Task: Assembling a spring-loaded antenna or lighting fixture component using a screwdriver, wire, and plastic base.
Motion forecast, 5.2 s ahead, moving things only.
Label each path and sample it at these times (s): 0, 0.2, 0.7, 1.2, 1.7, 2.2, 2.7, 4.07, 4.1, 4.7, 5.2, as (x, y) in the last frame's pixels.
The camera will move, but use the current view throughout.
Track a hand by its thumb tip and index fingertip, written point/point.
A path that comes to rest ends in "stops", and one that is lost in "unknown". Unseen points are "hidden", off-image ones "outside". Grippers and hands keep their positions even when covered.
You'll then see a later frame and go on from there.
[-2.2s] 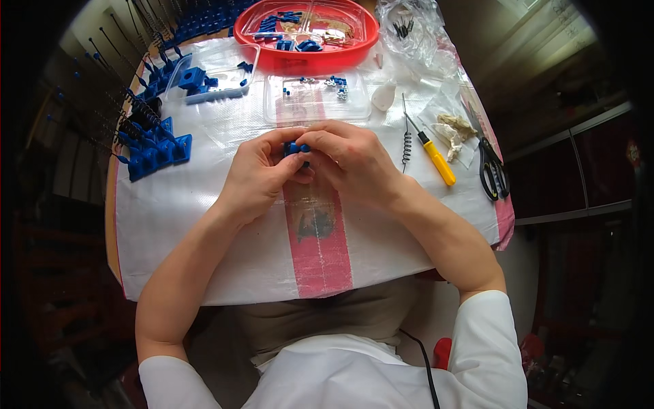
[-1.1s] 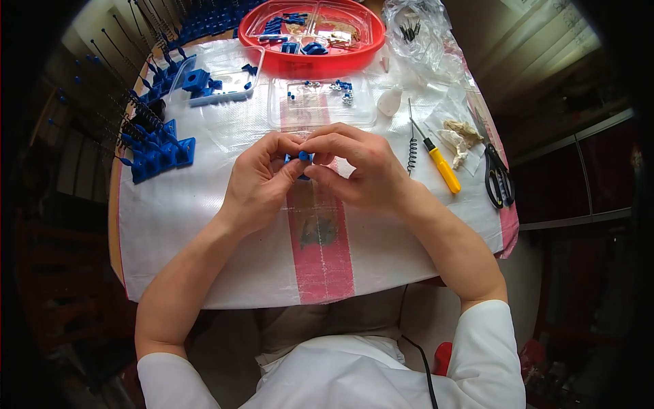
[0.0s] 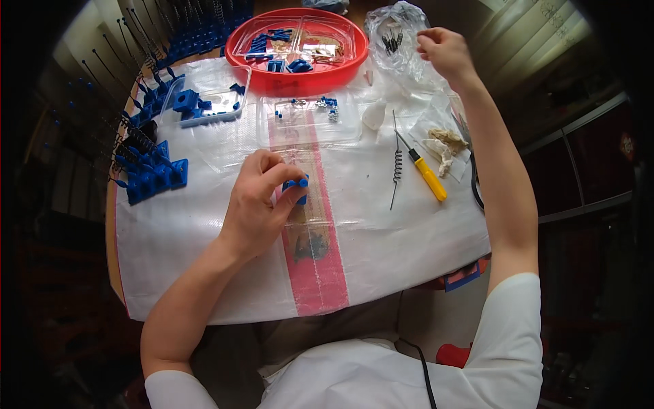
blue plastic antenna base: (297, 190) (300, 193) (295, 192) (299, 193) (296, 194) (293, 192) (300, 199) (303, 205) (304, 205) (304, 205) (306, 193)
black coiled antenna wire: hidden hidden hidden hidden (396, 29) (348, 54) (263, 115) (252, 139) (252, 138) (251, 140) (260, 129)
left hand: (295, 189)/(297, 177) (295, 199)/(296, 188) (299, 205)/(298, 185) (298, 205)/(300, 184) (298, 204)/(298, 184) (299, 203)/(294, 169) (300, 209)/(300, 189) (302, 202)/(295, 200) (302, 201)/(295, 200) (303, 202)/(297, 199) (309, 199)/(298, 181)
right hand: (417, 37)/(413, 36) (393, 46)/(399, 50) (403, 44)/(400, 50) (396, 39)/(394, 42) (420, 39)/(416, 47) (470, 59)/(457, 63) (322, 133)/(322, 141) (308, 157)/(309, 164) (308, 157)/(309, 164) (309, 157)/(309, 164) (319, 148)/(319, 150)

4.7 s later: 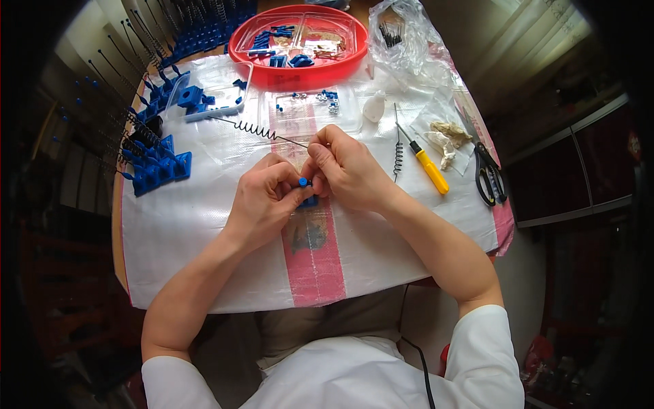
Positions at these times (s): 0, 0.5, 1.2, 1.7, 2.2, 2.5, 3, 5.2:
black coiled antenna wire: (255, 130) (264, 119) (203, 128) (201, 120) (209, 126) (203, 126) (204, 124) hidden
small white glue bottle: (374, 109) (374, 109) (374, 109) (375, 105) (369, 110) (356, 131) (379, 119) (394, 128)
left hand: (305, 191)/(300, 189) (311, 188)/(300, 170) (208, 124)/(229, 109) (205, 120)/(223, 104) (217, 121)/(231, 113) (216, 121)/(226, 114) (220, 124)/(228, 114) unknown
right hand: (312, 147)/(313, 154) (322, 137)/(322, 140) (382, 99)/(405, 94) (369, 116)/(389, 104) (368, 125)/(380, 116) (355, 143)/(361, 141) (382, 127)/(381, 127) (400, 137)/(404, 137)

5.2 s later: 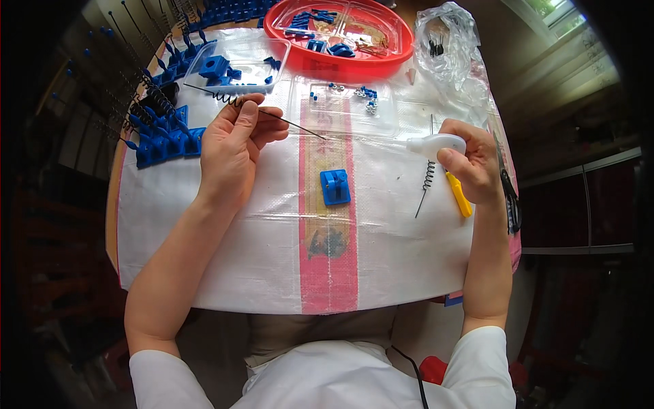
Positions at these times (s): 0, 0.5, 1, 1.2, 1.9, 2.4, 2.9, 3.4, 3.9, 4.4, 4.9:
black coiled antenna wire: hidden (235, 101) hidden hidden hidden (236, 100) (238, 96) (253, 93) (258, 84) (261, 54) (271, 35)
small white glue bottle: (439, 145) (440, 146) (441, 146) (439, 146) (439, 147) (480, 110) (457, 104) (433, 115) stops
right hand: (443, 156)/(444, 156) (442, 156)/(444, 156) (444, 157)/(444, 157) (444, 157)/(444, 157) (444, 157)/(444, 157) (488, 115)/(473, 107) (447, 109)/(445, 103) (419, 115)/(430, 113) (419, 115)/(442, 96) (348, 101)/(347, 92) (317, 92)/(322, 88)

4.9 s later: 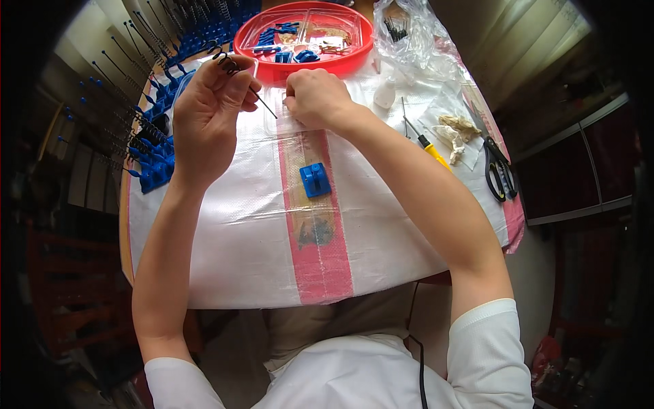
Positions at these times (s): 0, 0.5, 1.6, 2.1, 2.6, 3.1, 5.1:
black coiled antenna wire: (225, 61) (247, 15) (256, 8) (267, 10) (272, 12) (272, 14) (279, 20)
left hand: (245, 76)/(253, 64) (267, 30)/(274, 20) (275, 26)/(281, 15) (282, 22)/(287, 18) (288, 22)/(289, 19) (287, 24)/(291, 20) (289, 18)/(291, 13)
right hand: (289, 99)/(294, 95) (311, 87)/(304, 88) (314, 95)/(300, 97) (312, 97)/(299, 98) stops

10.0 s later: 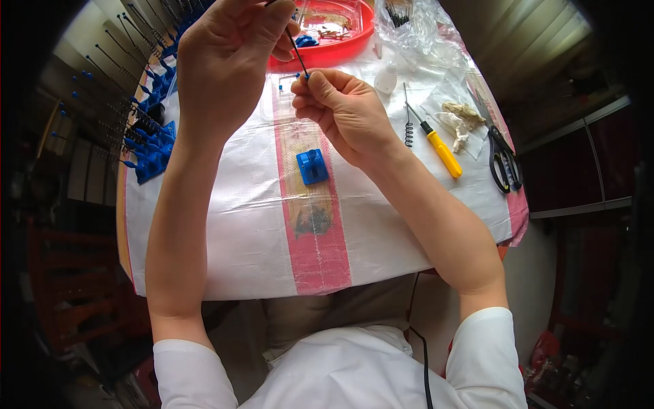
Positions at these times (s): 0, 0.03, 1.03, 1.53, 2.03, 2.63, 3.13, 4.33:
black coiled antenna wire: (275, 5) (275, 5) outside (255, 1) (243, 72) (265, 78) (267, 80) (267, 84)
tiny blue tip cap: (308, 77) (307, 77) (298, 73) (294, 84) (280, 139) (284, 142) hidden hidden
crumpled white tissue: (456, 127) (456, 127) (456, 127) (456, 127) (454, 126) (319, 118) (301, 132) (294, 132)
left hand: (288, 7)/outside (288, 7)/outside outside (268, 19)/(277, 8) (258, 93)/(265, 82) (278, 103)/(282, 92) (279, 105)/(280, 94) (281, 109)/(278, 98)
right hand: (319, 73)/(302, 77) (318, 72)/(301, 77) (317, 71)/(302, 73) (421, 18)/(410, 26) (454, 133)/(461, 122) (330, 120)/(330, 110) (303, 136)/(301, 126) (298, 134)/(304, 122)

